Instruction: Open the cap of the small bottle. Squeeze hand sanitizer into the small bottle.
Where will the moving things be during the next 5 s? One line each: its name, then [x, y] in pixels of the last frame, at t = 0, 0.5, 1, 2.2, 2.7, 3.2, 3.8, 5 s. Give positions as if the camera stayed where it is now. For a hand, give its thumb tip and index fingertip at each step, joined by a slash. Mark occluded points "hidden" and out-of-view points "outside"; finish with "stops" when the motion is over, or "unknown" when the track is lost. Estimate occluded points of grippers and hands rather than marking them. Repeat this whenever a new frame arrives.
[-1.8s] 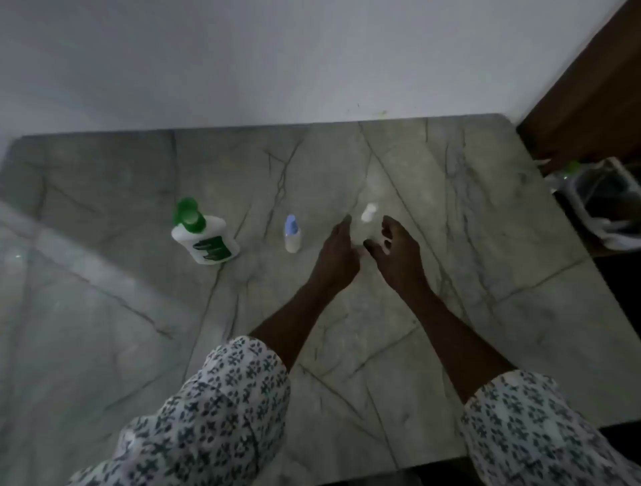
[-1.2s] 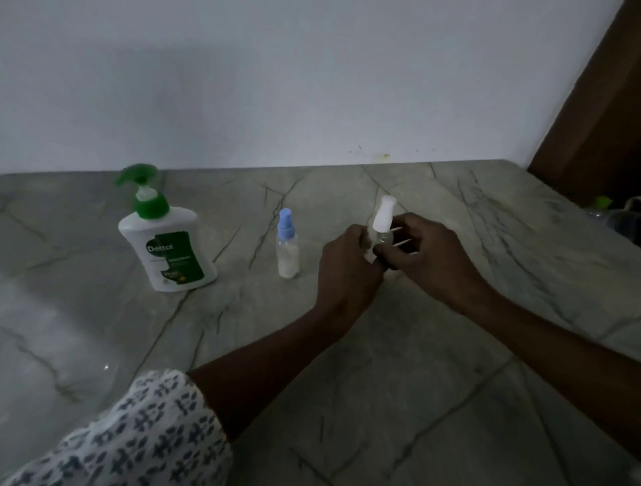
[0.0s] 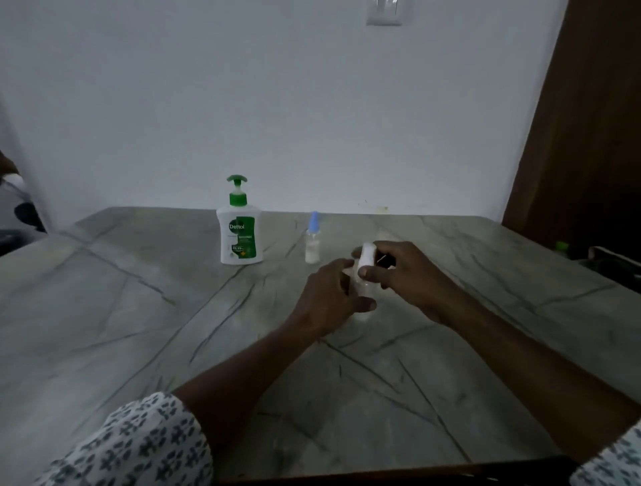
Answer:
white spray cap with tube: [367, 257] [364, 257] [364, 257] [348, 271] [349, 267] [326, 261] [318, 262] [318, 262]
white and green Dettol pump bottle: [240, 233] [240, 233] [240, 233] [240, 233] [240, 233] [240, 233] [240, 233] [266, 273]
left hand: [376, 303]/[359, 270] [373, 303]/[355, 279] [372, 301]/[356, 280] [375, 311]/[348, 261] [300, 269]/[276, 248] [289, 258]/[264, 246] [239, 248]/[211, 238] [287, 242]/[260, 206]
right hand: [358, 272]/[354, 254] [368, 266]/[380, 222] [354, 272]/[386, 220] [362, 273]/[350, 267] [359, 273]/[355, 253] [334, 268]/[333, 240] [365, 250]/[367, 231] [242, 195]/[258, 189]

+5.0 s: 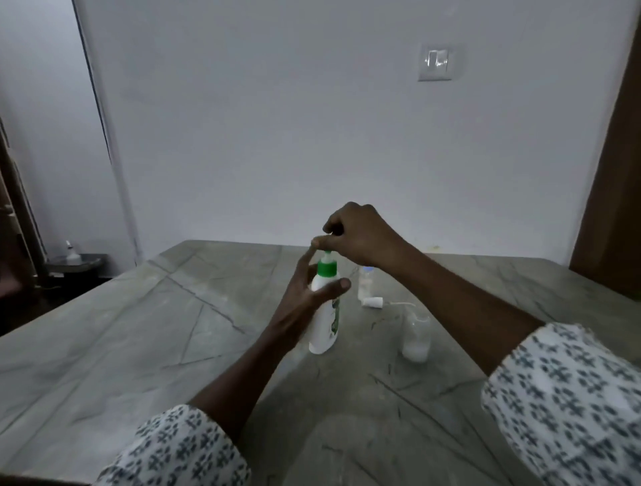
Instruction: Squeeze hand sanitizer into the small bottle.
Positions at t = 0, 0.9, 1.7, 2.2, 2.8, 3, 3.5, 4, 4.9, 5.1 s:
small clear plastic bottle: [417, 335] [417, 335] [392, 279] [397, 280] [390, 280] [389, 278] [394, 280] [390, 288] [395, 281] [398, 281]
left hand: [350, 283]/[322, 248] [341, 258]/[311, 218] [358, 287]/[353, 233] [362, 302]/[370, 237] [363, 294]/[360, 250] [363, 294]/[362, 249] [355, 307]/[366, 247] [352, 303]/[360, 244] stops
right hand: [312, 240]/[324, 233] [382, 238]/[384, 212] [376, 289]/[384, 270] [386, 288]/[391, 264] [379, 288]/[385, 263] [377, 288]/[385, 263] [377, 289]/[387, 269] [385, 308]/[381, 285] [394, 295]/[389, 287] [395, 294]/[395, 293]

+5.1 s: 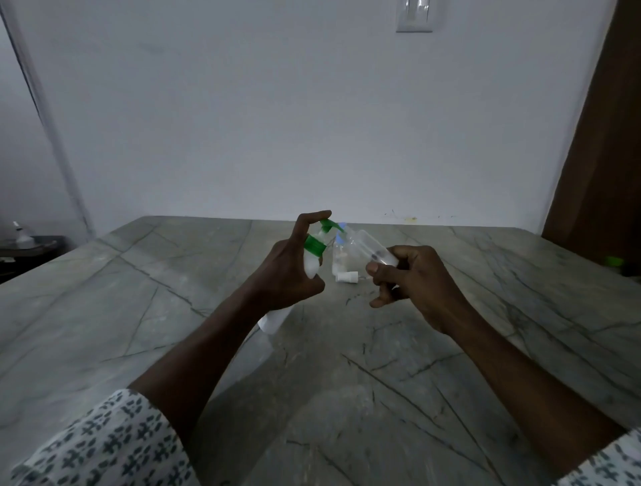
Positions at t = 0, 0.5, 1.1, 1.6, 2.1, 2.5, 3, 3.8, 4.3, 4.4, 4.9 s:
small clear plastic bottle: [373, 253] [370, 259] [367, 260] [367, 259] [364, 259] [361, 264] [364, 262] stops
left hand: [319, 280]/[328, 213] [320, 279]/[323, 224] [322, 278]/[325, 222] [322, 277]/[324, 218] [323, 277]/[324, 218] [325, 275]/[321, 224] [325, 277]/[324, 218] [322, 279]/[326, 224] [321, 279]/[325, 223] [324, 279]/[323, 228] [326, 278]/[326, 224]
right hand: [370, 267]/[369, 265] [369, 275]/[365, 269] [367, 277]/[362, 267] [364, 277]/[361, 265] [362, 276]/[356, 269] [359, 278]/[354, 274] [362, 274]/[357, 273] [366, 276]/[364, 266] stops

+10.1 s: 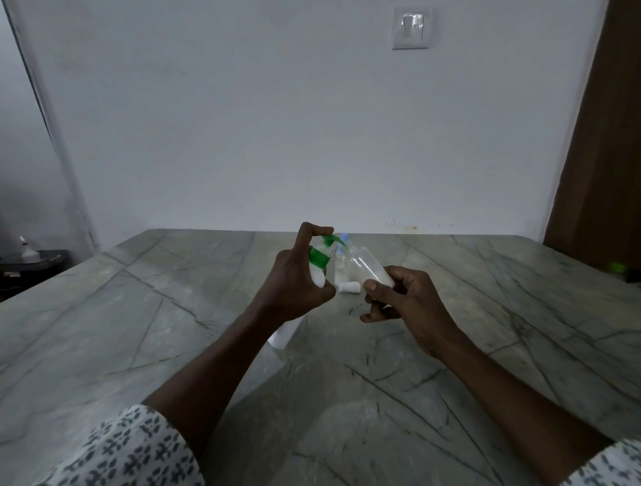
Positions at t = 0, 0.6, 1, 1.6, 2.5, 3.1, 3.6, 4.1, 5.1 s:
right hand: [366, 284]/[367, 277] [365, 284]/[365, 277] [364, 286]/[363, 278] [361, 289]/[363, 281] [358, 290]/[361, 280] [359, 291]/[362, 280] [357, 293]/[360, 281] [356, 294]/[359, 281] [370, 283]/[353, 285]

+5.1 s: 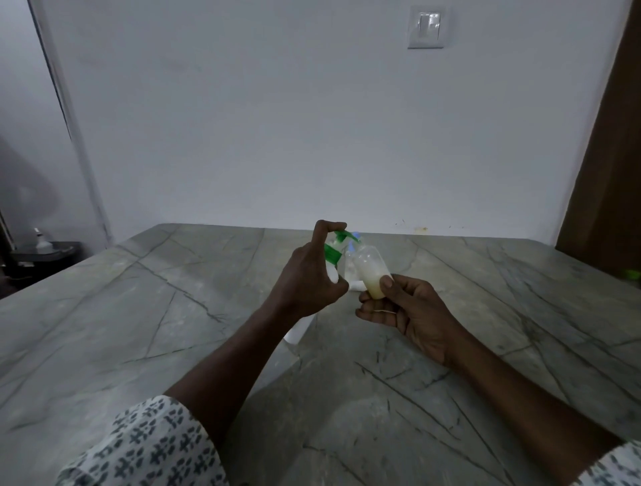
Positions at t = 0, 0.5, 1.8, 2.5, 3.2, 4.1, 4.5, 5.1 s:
right hand: [383, 282]/[365, 283] [380, 284]/[357, 287] [387, 273]/[378, 273] [387, 275]/[376, 271] [385, 278]/[376, 274] [387, 283]/[370, 280] stops

